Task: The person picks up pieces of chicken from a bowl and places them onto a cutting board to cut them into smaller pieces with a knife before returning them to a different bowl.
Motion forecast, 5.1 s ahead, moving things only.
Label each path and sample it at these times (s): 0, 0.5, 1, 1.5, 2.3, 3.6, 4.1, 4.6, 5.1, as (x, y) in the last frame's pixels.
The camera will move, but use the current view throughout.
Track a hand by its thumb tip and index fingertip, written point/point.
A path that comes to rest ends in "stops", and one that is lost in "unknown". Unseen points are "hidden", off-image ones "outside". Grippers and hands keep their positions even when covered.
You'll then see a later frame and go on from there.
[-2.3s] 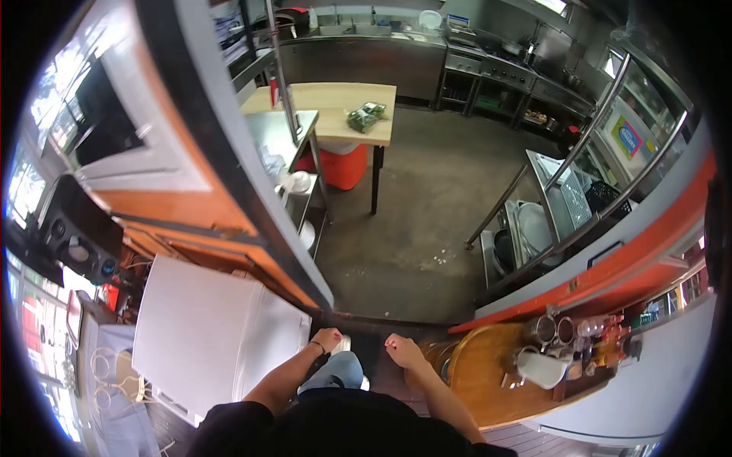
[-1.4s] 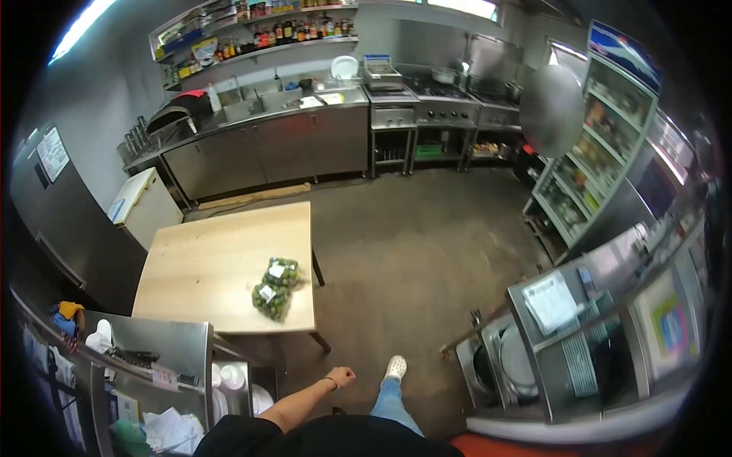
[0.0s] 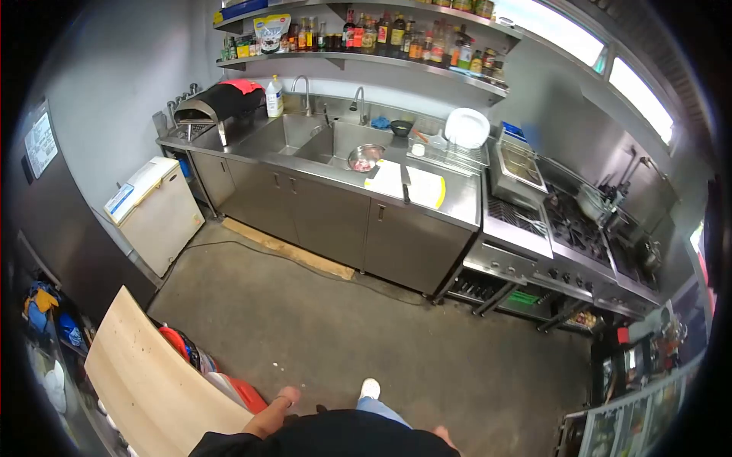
raw chicken wing: hidden hidden hidden hidden (350, 167) (397, 172) stops
left hand: (301, 389)/(298, 390) (281, 336)/(277, 338) (323, 153)/(321, 155) (337, 171)/(336, 170) (348, 166)/(348, 164) (397, 177)/(396, 172) (387, 173)/(387, 173) stops
right hand: (429, 429)/(430, 430) (409, 215)/(410, 212) (402, 189)/(407, 180) (403, 187)/(406, 179) (401, 187)/(410, 181) (409, 190)/(411, 193) (405, 182)/(408, 185) (401, 186)/(400, 185) (403, 190)/(403, 191)

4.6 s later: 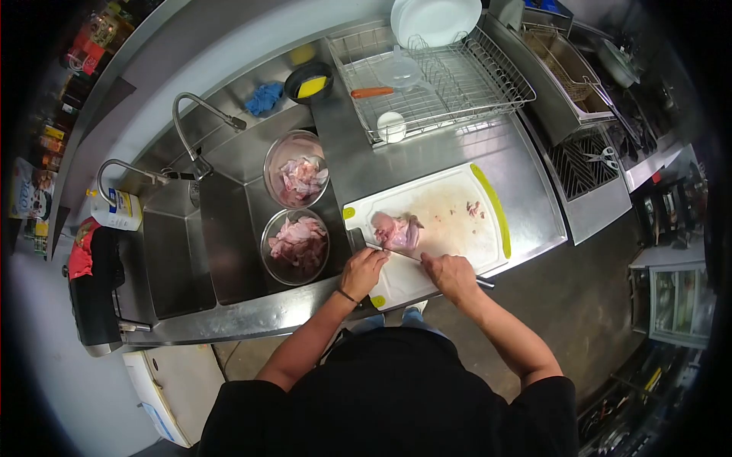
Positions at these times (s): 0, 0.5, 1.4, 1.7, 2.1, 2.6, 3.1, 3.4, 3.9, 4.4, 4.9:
chef's knife with black handle: (409, 258) (422, 270) (411, 263) (402, 263) (400, 259) (399, 267) (394, 255) (409, 273) (462, 257) (428, 278) (437, 264)
raw chicken wing: (397, 232) (400, 237) (400, 237) (400, 236) (400, 237) (401, 237) (402, 236) (402, 236) (415, 237) (401, 244) (418, 235)
left hand: (386, 257)/(385, 253) (376, 250)/(376, 249) (387, 252)/(386, 248) (381, 255)/(378, 253) (382, 253)/(379, 250) (374, 259)/(371, 254) (358, 260)/(357, 256) (274, 182)/(269, 179) (412, 243)/(406, 213) (405, 257)/(394, 242) (403, 237)/(399, 229)
right hand: (432, 264)/(426, 256) (447, 280)/(446, 277) (432, 280)/(436, 278) (423, 284)/(428, 283) (420, 281)/(424, 280) (421, 286)/(419, 279) (414, 276)/(414, 272) (431, 296)/(439, 294) (469, 290)/(473, 294) (447, 301)/(450, 303) (451, 291)/(457, 292)

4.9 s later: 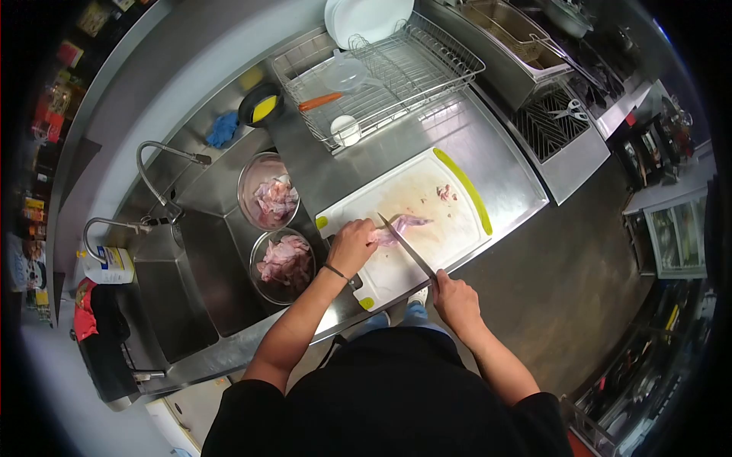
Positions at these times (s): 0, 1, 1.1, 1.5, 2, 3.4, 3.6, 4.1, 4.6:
chef's knife with black handle: (416, 256) (407, 245) (408, 244) (405, 238) (418, 247) (402, 242) (400, 232) (419, 224) (404, 245)
raw chicken wing: (392, 231) (394, 222) (396, 220) (392, 219) (413, 236) (398, 227) (398, 221) (417, 229) (412, 244)
left hand: (377, 237)/(371, 229) (391, 241)/(386, 237) (389, 243)/(385, 237) (388, 239)/(381, 228) (398, 247)/(399, 242) (395, 250)/(394, 245) (394, 248)/(391, 243) (391, 247)/(390, 241) (400, 255)/(395, 257)
right hand: (436, 279)/(443, 279) (428, 272)/(430, 270) (431, 271)/(432, 269) (427, 267)/(430, 265) (433, 277)/(440, 278) (426, 268)/(427, 266) (421, 256)/(425, 255) (430, 253)/(436, 252) (425, 273)/(426, 269)

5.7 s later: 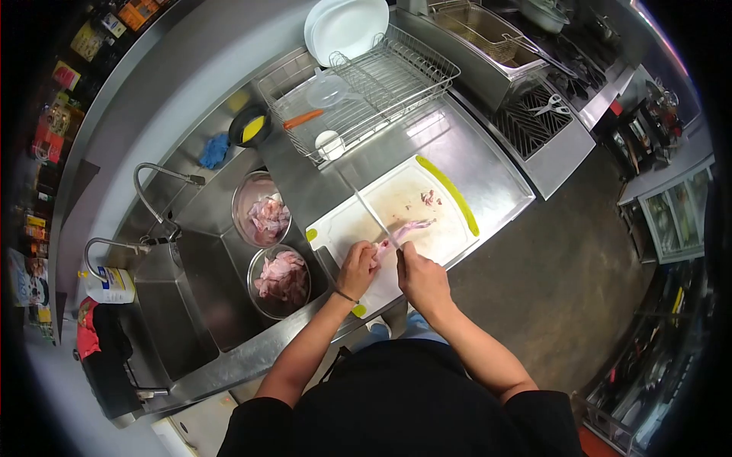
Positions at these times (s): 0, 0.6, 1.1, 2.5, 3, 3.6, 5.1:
chef's knife with black handle: (382, 225) (384, 238) (376, 237) (407, 237) (392, 248) (404, 257) (396, 207)
raw chicken wing: (399, 233) (399, 240) (388, 231) (386, 224) (397, 237) (403, 247) (353, 229)
left hand: (376, 262)/(373, 248) (374, 260)/(373, 252) (377, 255)/(376, 251) (374, 242)/(361, 236) (371, 246)/(369, 235) (375, 253)/(376, 246) (330, 238)/(328, 228)
right hand: (400, 256)/(407, 253) (402, 266)/(407, 265) (396, 263)/(398, 258) (424, 265)/(431, 264) (411, 272)/(416, 271) (429, 286)/(432, 283) (423, 236)/(424, 226)

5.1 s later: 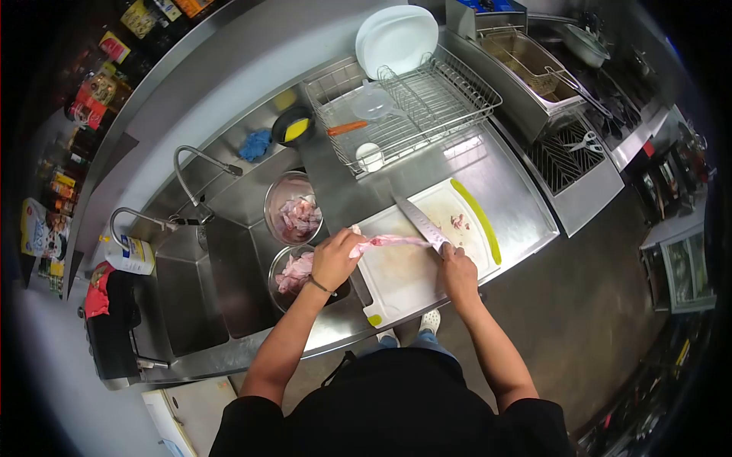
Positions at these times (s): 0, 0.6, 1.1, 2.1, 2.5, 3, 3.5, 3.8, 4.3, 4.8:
chef's knife with black handle: (426, 226) (429, 235) (429, 235) (420, 227) (458, 239) (393, 255) (376, 234) (402, 270) (399, 281) (448, 272)
raw chicken wing: (383, 241) (388, 258) (400, 260) (404, 241) (399, 239) (401, 237) (388, 227) (390, 231) (390, 231) (400, 229)
raw chicken drumette: hidden hidden hidden (376, 253) (375, 254) (379, 258) (379, 256) (362, 246) (299, 223) hidden
left hand: (359, 246)/(359, 237) (377, 258)/(389, 246) (399, 255)/(404, 248) (385, 250)/(377, 245) (382, 253)/(375, 249) (380, 256)/(375, 250) (380, 257)/(378, 248) (368, 245)/(364, 243) (313, 226)/(308, 219) (406, 237)/(397, 222)
right hand: (448, 257)/(449, 248) (393, 266)/(401, 263) (397, 270)/(402, 266) (441, 263)/(444, 238) (456, 267)/(463, 258) (403, 277)/(412, 277) (388, 254)/(398, 252) (421, 296)/(431, 291) (416, 305)/(426, 308) (460, 302)/(465, 308)

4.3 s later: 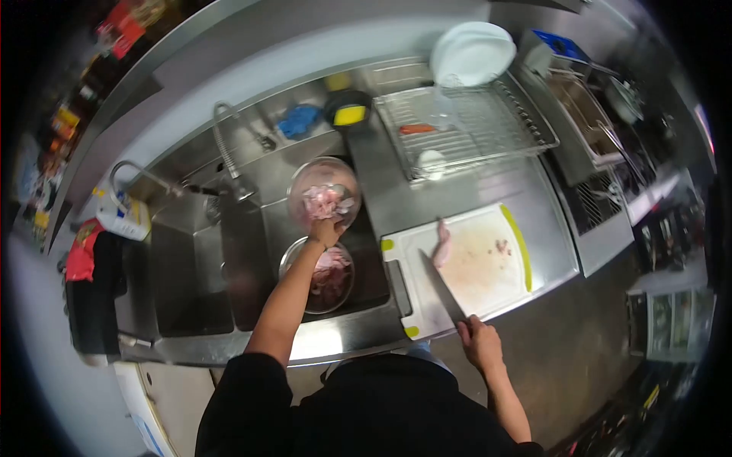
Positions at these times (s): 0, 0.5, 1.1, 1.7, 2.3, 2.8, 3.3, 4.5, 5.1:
chef's knife with black handle: (447, 297) (495, 294) (495, 300) (499, 296) (491, 296) (481, 278) (485, 263) (476, 252) (502, 251)
raw chicken wing: (441, 246) (450, 244) (485, 258) (461, 261) (469, 269) (466, 266) (461, 269) (464, 268) (438, 267)
left hand: (348, 221)/(343, 212) (454, 253)/(448, 237) (476, 247)/(487, 244) (464, 244)/(463, 240) (475, 258)/(472, 254) (470, 253)/(465, 250) (466, 258)/(467, 247) (470, 270)/(472, 265) (437, 278)/(438, 266)
right hand: (462, 322)/(469, 326) (501, 323)/(502, 329) (501, 326)/(503, 329) (503, 323)/(505, 324) (495, 325)/(499, 322) (486, 310)/(488, 310) (486, 291)/(490, 291) (486, 278)/(487, 274) (506, 282)/(509, 282)

